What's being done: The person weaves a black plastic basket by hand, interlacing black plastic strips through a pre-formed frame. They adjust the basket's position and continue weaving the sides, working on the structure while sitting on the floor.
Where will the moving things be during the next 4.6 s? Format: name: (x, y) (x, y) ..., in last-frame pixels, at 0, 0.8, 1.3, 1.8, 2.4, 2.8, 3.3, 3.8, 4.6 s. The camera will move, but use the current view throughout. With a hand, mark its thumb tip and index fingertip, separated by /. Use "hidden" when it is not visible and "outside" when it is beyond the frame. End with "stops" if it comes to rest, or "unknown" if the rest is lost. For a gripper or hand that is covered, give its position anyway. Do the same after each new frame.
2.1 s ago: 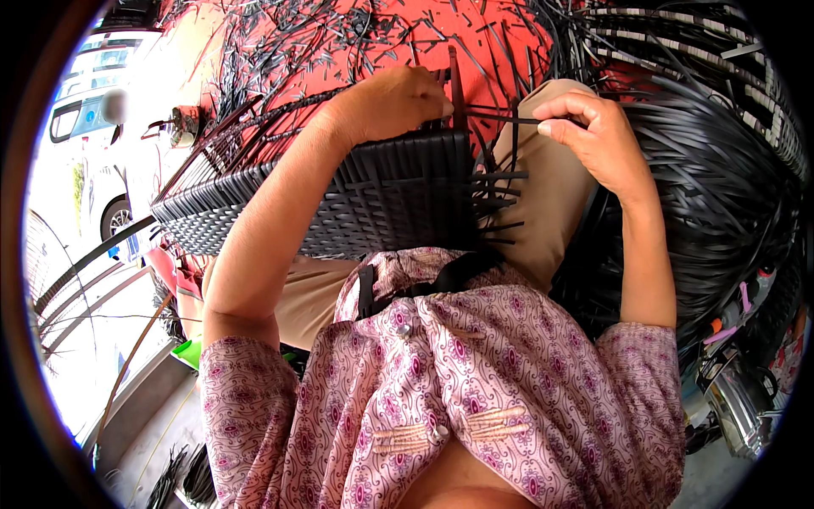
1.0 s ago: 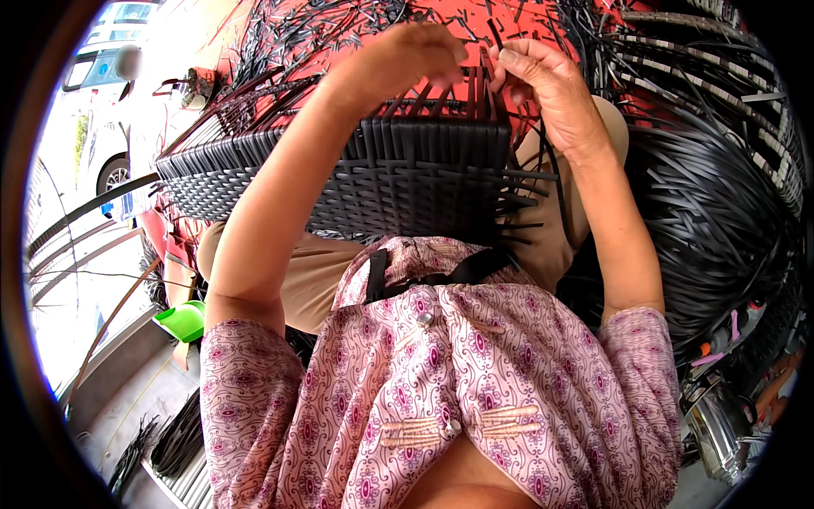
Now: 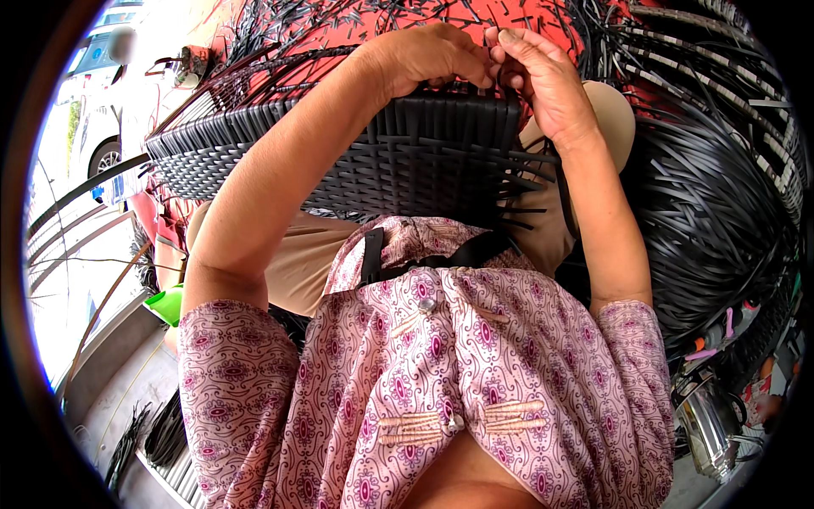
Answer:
long black plastic strip: (506, 74) (505, 72) (504, 67) (499, 50) (516, 61) (515, 52) (504, 44) (515, 52) (550, 79)
left hand: (491, 80)/(486, 76) (488, 85)/(484, 84) (487, 86)/(484, 83) (480, 84)/(479, 74) (479, 82)/(478, 55) (480, 82)/(480, 61) (476, 78)/(479, 59) (477, 80)/(481, 64) (492, 66)/(491, 57)
right hand: (508, 33)/(488, 37) (496, 37)/(480, 41) (495, 39)/(478, 43) (498, 37)/(483, 33) (516, 45)/(507, 49) (517, 42)/(506, 45) (509, 41)/(497, 44) (523, 54)/(519, 51) (606, 95)/(614, 117)

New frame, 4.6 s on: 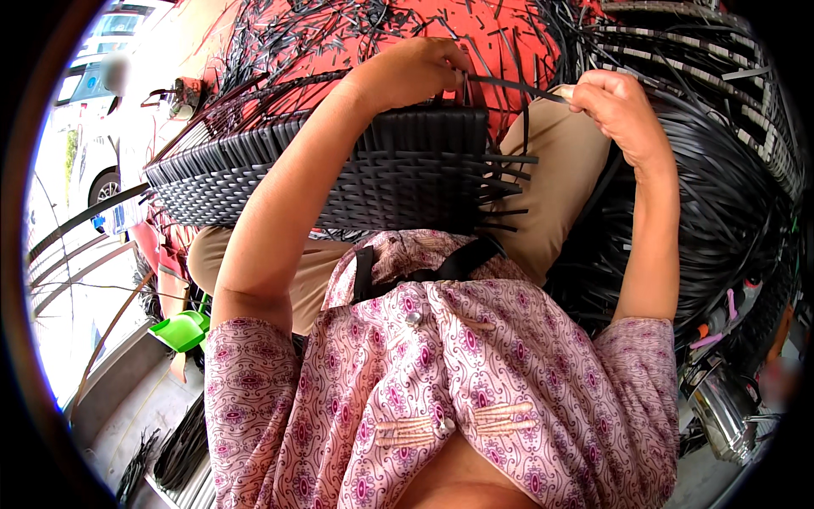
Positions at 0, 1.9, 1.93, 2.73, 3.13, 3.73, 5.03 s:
black woven plastic basket: (343, 162) (331, 164) (331, 164) (329, 163) (328, 162) (322, 159) (312, 157)
long black plastic strip: (515, 85) (445, 66) (445, 68) (464, 83) (465, 85) (462, 93) (479, 103)
left hand: (460, 79)/(459, 71) (409, 69)/(423, 53) (408, 76)/(422, 60) (389, 97)/(399, 89) (390, 103)/(391, 103) (372, 99)/(389, 97) (320, 105)/(331, 98)
right hand: (570, 91)/(581, 112) (448, 68)/(445, 72) (446, 73)/(446, 76) (475, 73)/(481, 76) (490, 84)/(488, 73) (488, 83)/(487, 87) (509, 98)/(510, 112)

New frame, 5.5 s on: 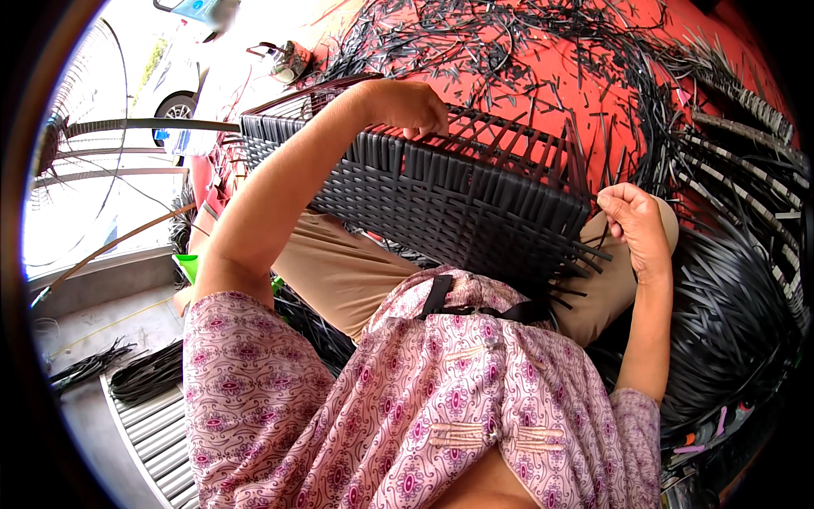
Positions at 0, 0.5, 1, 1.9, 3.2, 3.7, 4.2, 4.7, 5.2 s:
left hand: (430, 134)/(437, 138) (399, 129)/(407, 130) (387, 121)/(398, 123) (370, 123)/(365, 124) (371, 113)/(365, 113) (372, 115)/(357, 116) (349, 113)/(338, 120) (357, 137)/(347, 133) (349, 117)/(339, 122)
right hand: (602, 194)/(601, 201) (609, 201)/(607, 218) (600, 188)/(599, 187) (607, 194)/(610, 213) (596, 196)/(595, 203) (590, 193)/(588, 200) (614, 208)/(611, 224) (601, 200)/(593, 225) (583, 198)/(584, 214)

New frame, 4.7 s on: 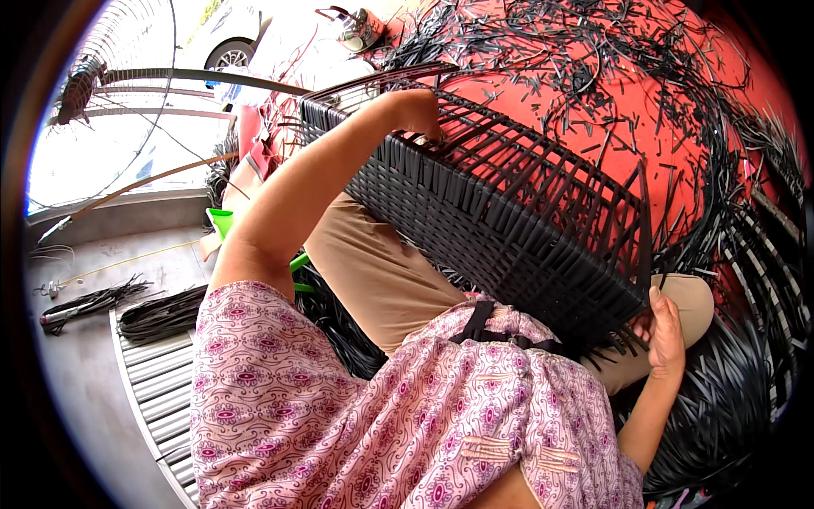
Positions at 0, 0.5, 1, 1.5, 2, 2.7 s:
black woven plastic basket: (481, 204) (482, 199) (473, 187) (468, 185) (476, 185) (482, 184)
long black plastic strip: (649, 288) (633, 284) (637, 288) (636, 284) (638, 295) (650, 310)
left hand: (435, 142)/(423, 133) (429, 117)/(417, 119) (415, 117)/(411, 111) (420, 121)/(412, 118) (411, 112)/(405, 112) (395, 106)/(392, 99)
right hand: (658, 285)/(643, 303) (643, 276)/(639, 290) (648, 283)/(645, 299) (654, 288)/(652, 297) (660, 301)/(662, 310) (676, 325)/(673, 340)

